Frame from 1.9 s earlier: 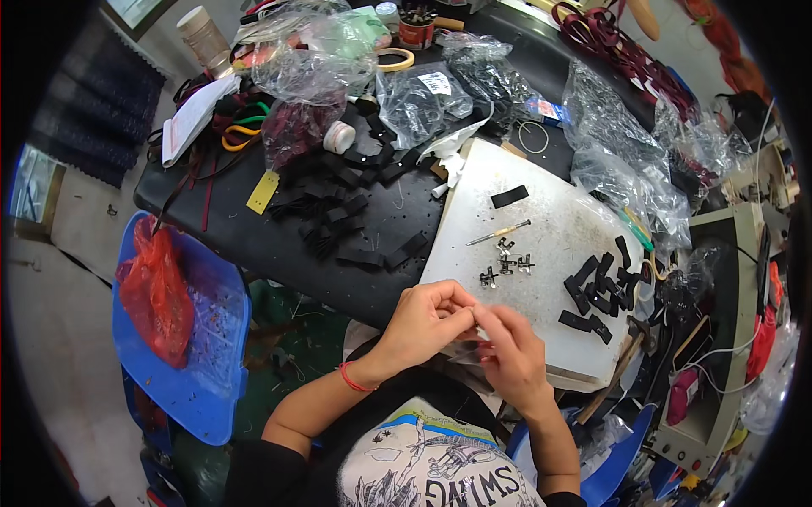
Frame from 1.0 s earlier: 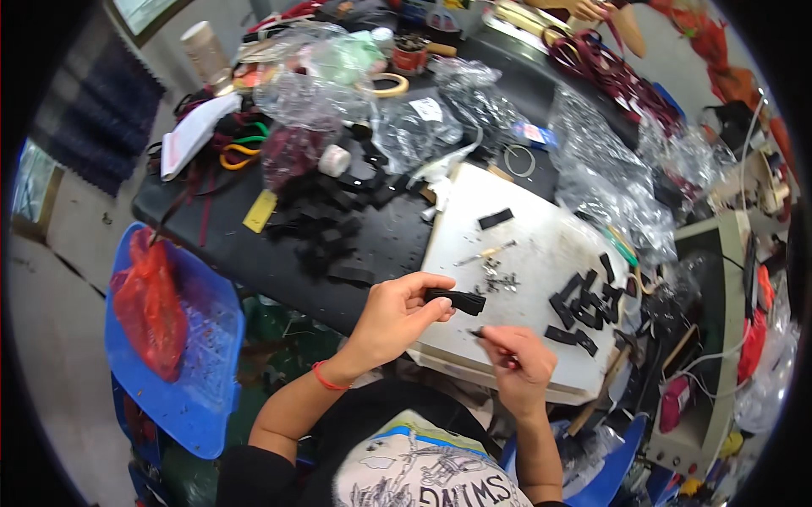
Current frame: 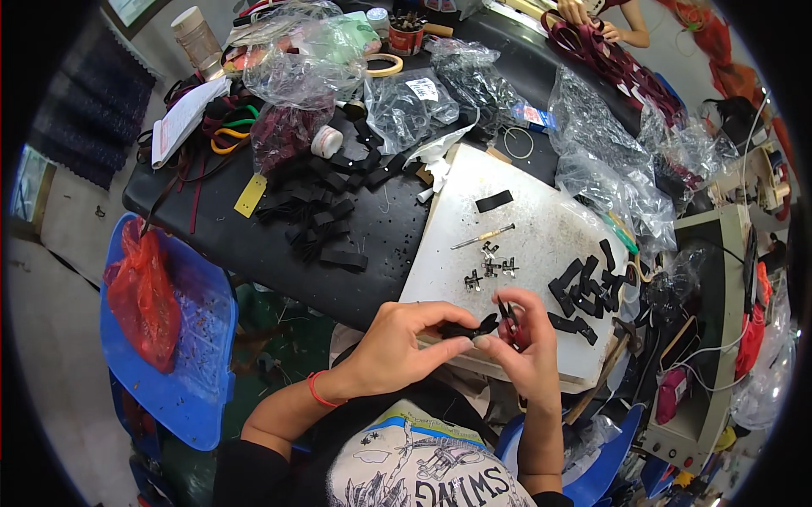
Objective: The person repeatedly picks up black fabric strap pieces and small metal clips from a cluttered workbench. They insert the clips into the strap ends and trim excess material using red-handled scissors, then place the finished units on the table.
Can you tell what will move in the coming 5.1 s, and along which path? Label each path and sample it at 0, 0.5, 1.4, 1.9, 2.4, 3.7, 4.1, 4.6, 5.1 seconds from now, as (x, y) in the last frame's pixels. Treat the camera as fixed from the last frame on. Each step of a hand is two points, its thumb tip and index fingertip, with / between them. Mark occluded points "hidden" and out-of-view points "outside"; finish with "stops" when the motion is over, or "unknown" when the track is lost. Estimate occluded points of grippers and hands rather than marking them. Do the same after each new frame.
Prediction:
red-handled thread snips: (510, 322) (510, 315) (513, 303) (496, 336) (491, 329) hidden hidden (512, 307) (503, 302)
black fabric bow strap: (468, 330) (460, 325) (468, 316) (453, 321) (460, 317) (445, 322) (443, 330) (483, 318) (468, 327)
small metal clip: (477, 338) (464, 327) (467, 316) hidden hidden hidden hidden hidden hidden
left hand: (464, 340)/(474, 321) (456, 334)/(459, 316) (442, 304)/(455, 304) (440, 299)/(461, 302) (444, 321)/(461, 313) (443, 326)/(454, 307) (439, 339)/(451, 322) (459, 325)/(476, 296) (447, 318)/(455, 306)
right hand: (480, 338)/(490, 308) (474, 330)/(474, 310) (483, 319)/(478, 300) (472, 336)/(469, 322) (466, 328)/(477, 303) (469, 326)/(489, 337) (469, 334)/(474, 339) (495, 316)/(486, 311) (484, 332)/(488, 308)

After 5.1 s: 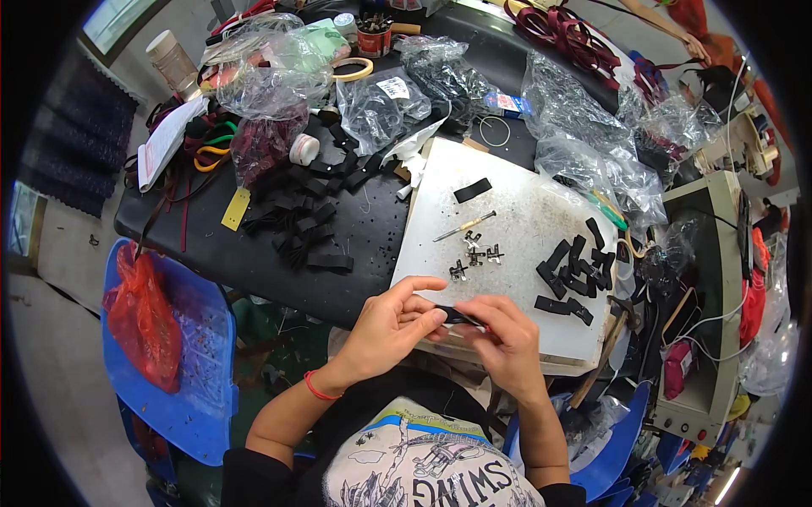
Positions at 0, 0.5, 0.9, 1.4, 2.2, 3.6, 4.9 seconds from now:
red-handled thread snips: (491, 290) (483, 287) (478, 287) (462, 321) (462, 328) (506, 309) hidden
claw hammer: (612, 338) (612, 338) (612, 338) (612, 338) (612, 338) (612, 338) (612, 295)
thin metal punch tool: (466, 226) (466, 226) (466, 226) (466, 226) (466, 226) (466, 226) (408, 265)
black fabric bow strap: (330, 262) (330, 262) (330, 262) (330, 262) (330, 262) (434, 283) (445, 292)
small metal clip: (458, 270) (460, 269) (455, 282) (449, 287) (445, 308) (475, 304) (506, 288)
left hand: (435, 310)/(443, 297) (453, 279)/(453, 259) (447, 284)/(456, 289) (438, 280)/(452, 294) (439, 309)/(448, 304) (436, 293)/(440, 278) (423, 276)/(423, 258)
right hand: (475, 321)/(476, 296) (476, 287)/(480, 275) (467, 287)/(465, 272) (462, 313)/(456, 290) (460, 324)/(453, 310) (484, 312)/(487, 303) (597, 319)/(605, 316)

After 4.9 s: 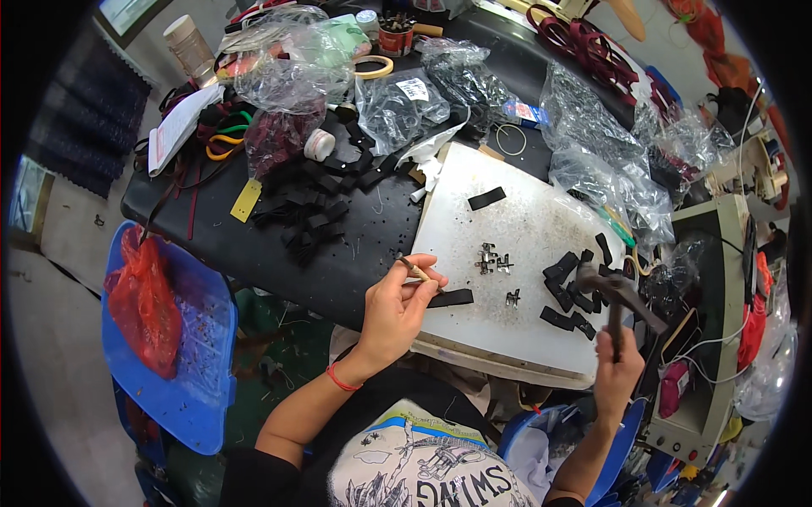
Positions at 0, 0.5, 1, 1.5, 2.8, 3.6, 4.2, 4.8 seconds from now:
red-handled thread snips: hidden hidden hidden hidden (506, 307) (523, 290) (532, 274) (497, 294)
claw hammer: (615, 311) (533, 289) (527, 295) (507, 313) (617, 345) stops
thin metal punch tool: (416, 270) (459, 284) (452, 282) (443, 288) (369, 208) stops
black fabric bow strap: (449, 298) (449, 298) (449, 298) hidden (449, 300) (432, 283) (452, 292) (454, 288)
left hand: (429, 282)/(431, 263) (445, 296)/(454, 277) (447, 295)/(447, 275) (444, 300)/(448, 283) (436, 310)/(438, 296) (424, 288)/(431, 271) (436, 301)/(443, 279) (438, 297)/(444, 279)
right hand: (599, 334)/(607, 331) (530, 323)/(545, 313) (526, 326)/(553, 324) (515, 337)/(534, 331) (519, 308)/(517, 280) (525, 296)/(526, 273) (535, 282)/(536, 259) (496, 308)/(497, 279)

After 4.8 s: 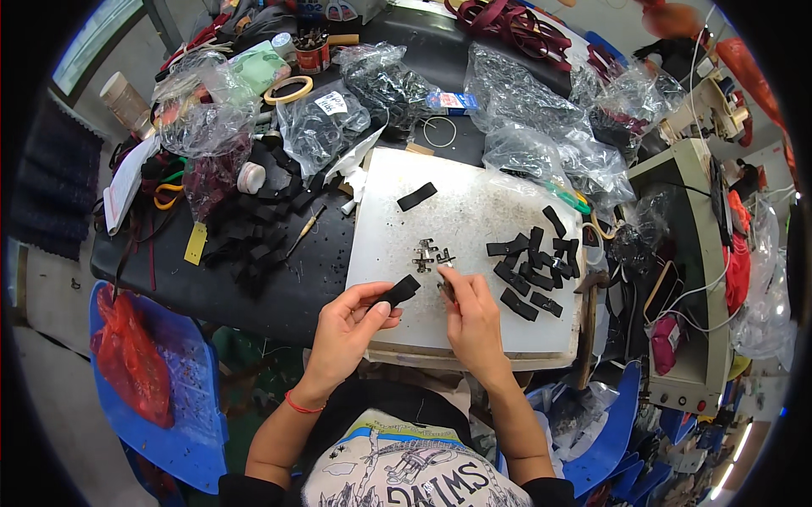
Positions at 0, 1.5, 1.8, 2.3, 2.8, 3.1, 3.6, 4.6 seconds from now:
red-handled thread snips: (448, 290) hidden (447, 322) (454, 328) (450, 324) (458, 322) hidden hidden
black fabric bow strap: (395, 294) (404, 325) (402, 330) (404, 342) (403, 343) (401, 347) (408, 345) (389, 341)
left hand: (384, 305)/(390, 286) (402, 342)/(408, 323) (403, 345)/(402, 321) (404, 357)/(408, 335) (383, 329)/(399, 329) (370, 319)/(398, 329) (390, 338)/(409, 339) (384, 347)/(392, 330)
right hand: (451, 304)/(444, 275) (426, 342)/(419, 327) (418, 335)/(421, 314) (416, 351)/(413, 335) (425, 335)/(411, 325) (443, 327)/(416, 329) (420, 349)/(422, 321) (411, 351)/(425, 354)

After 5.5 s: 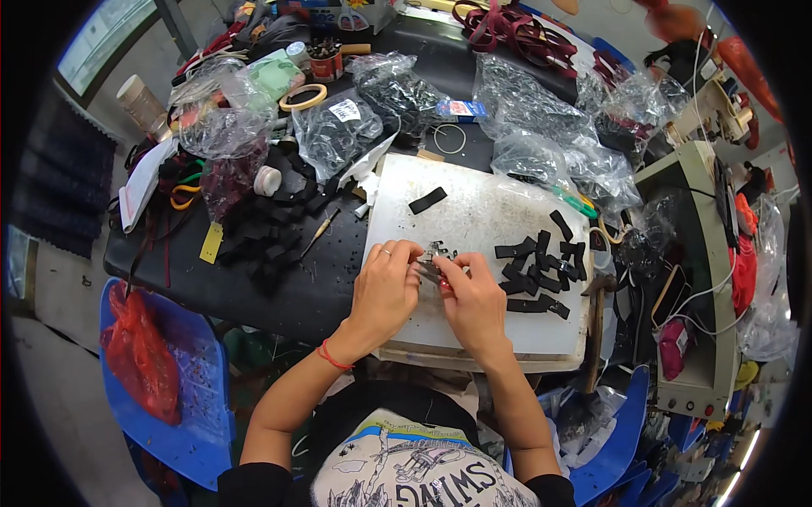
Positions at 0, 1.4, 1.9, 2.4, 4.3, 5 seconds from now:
red-handled thread snips: (439, 279) (428, 318) (437, 316) (435, 319) (443, 329) (465, 333)
black fabric bow strap: hidden hidden hidden hidden (294, 245) (417, 312)
small metal clip: (422, 262) (417, 304) (422, 302) (423, 302) (426, 310) (425, 328)
bunch of black fabric straps: (297, 175) (297, 175) (303, 185) (308, 177) (513, 262) (513, 262)
left hand: (414, 265)/(416, 253) (324, 198)/(318, 189) (296, 209)/(306, 184) (299, 178)/(308, 169) (287, 246)/(284, 237) (396, 316)/(415, 303)
right hand: (449, 285)/(442, 267) (436, 319)/(423, 289) (433, 312)/(427, 291) (438, 317)/(427, 289) (448, 323)/(432, 306) (450, 334)/(430, 317)

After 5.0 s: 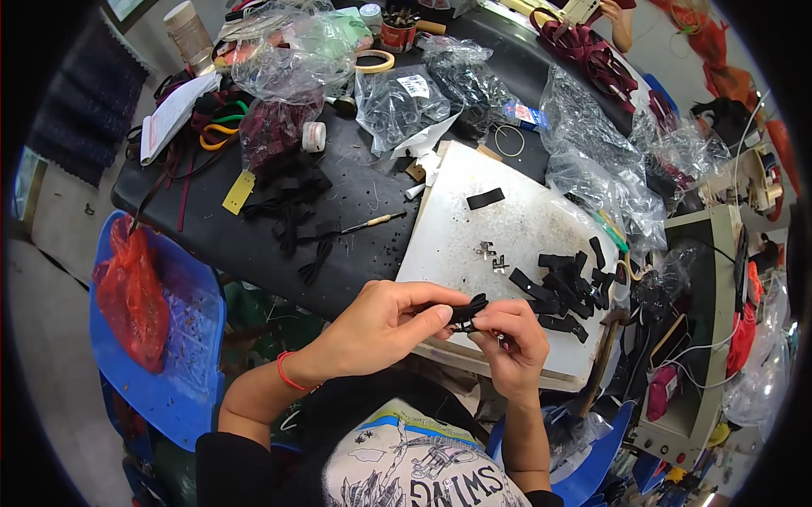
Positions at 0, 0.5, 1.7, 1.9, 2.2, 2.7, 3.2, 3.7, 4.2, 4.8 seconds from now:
red-handled thread snips: (502, 340) (483, 331) (485, 295) (487, 327) (490, 312) (475, 330) (463, 333) (470, 333) (531, 319) (584, 304)
black fabric bow strap: (462, 311) (439, 320) (445, 317) (451, 324) (442, 321) (444, 312) (443, 314) (444, 318) (439, 328) (575, 283)
left hand: (444, 312)/(462, 301) (446, 332)/(456, 310) (410, 272)/(445, 298) (431, 298)/(450, 307) (432, 302)/(454, 315) (431, 308)/(450, 309) (429, 316)/(445, 310) (426, 316)/(442, 307) (426, 333)/(432, 323) (483, 250)/(491, 234)
right hand: (484, 338)/(474, 318) (474, 328)/(468, 309) (462, 320)/(461, 302) (460, 326)/(464, 301) (463, 321)/(465, 304) (463, 332)/(480, 309) (458, 335)/(471, 323) (458, 330)/(470, 327) (448, 345)/(456, 344) (572, 287)/(577, 289)

